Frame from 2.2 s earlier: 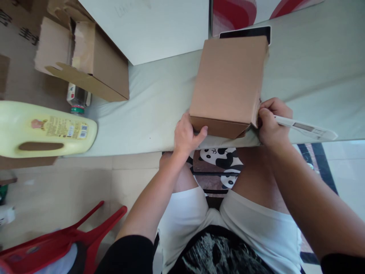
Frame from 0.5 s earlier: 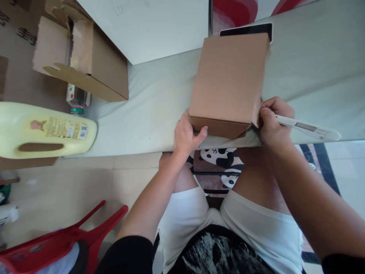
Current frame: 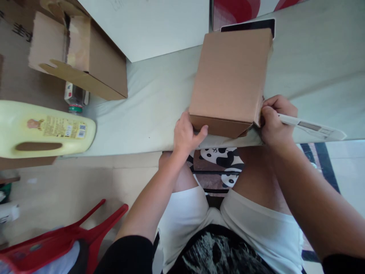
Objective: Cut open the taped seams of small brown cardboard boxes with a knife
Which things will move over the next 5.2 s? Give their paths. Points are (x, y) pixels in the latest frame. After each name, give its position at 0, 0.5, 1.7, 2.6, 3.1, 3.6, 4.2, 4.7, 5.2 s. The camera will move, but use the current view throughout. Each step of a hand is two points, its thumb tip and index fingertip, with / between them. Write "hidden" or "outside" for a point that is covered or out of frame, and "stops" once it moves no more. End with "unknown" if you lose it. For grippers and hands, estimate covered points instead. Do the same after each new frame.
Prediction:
small brown cardboard box: (230, 82) (233, 79) (230, 83) (227, 86) (227, 85) (228, 88) (218, 76) (221, 67) (218, 65)
white utility knife: (306, 125) (308, 125) (306, 125) (308, 121) (311, 116) (307, 119) (287, 117) (268, 113) (287, 113)
left hand: (208, 125)/(195, 112) (207, 126)/(195, 113) (206, 126)/(196, 111) (206, 126)/(196, 111) (206, 126)/(196, 111) (206, 125)/(195, 110) (191, 115)/(192, 109) (179, 94)/(190, 94) (177, 91)/(186, 95)
right hand: (264, 110)/(261, 113) (264, 111)/(261, 113) (264, 111)/(261, 113) (266, 108)/(263, 112) (269, 105)/(265, 111) (264, 101)/(263, 112) (259, 92)/(259, 92) (256, 89)/(256, 86) (267, 91)/(251, 98)

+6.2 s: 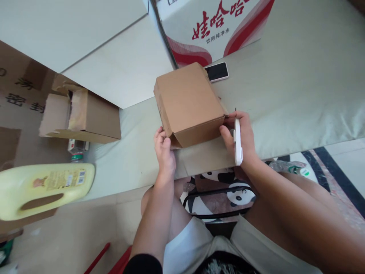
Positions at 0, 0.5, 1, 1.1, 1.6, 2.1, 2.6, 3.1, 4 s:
white utility knife: (238, 140) (232, 140) (229, 140) stops
left hand: (167, 138)/(171, 135) (177, 143)/(181, 132) (173, 139)/(177, 138) (174, 141)/(177, 143) (174, 141)/(174, 149) (174, 141)/(175, 148) (174, 141)/(176, 148) (174, 140)/(177, 148) (184, 140)/(184, 145)
right hand: (220, 128)/(227, 119) (215, 133)/(228, 124) (214, 131)/(232, 123) (214, 130)/(233, 123) (212, 130)/(237, 123) (213, 131)/(235, 123) (213, 131)/(234, 124) stops

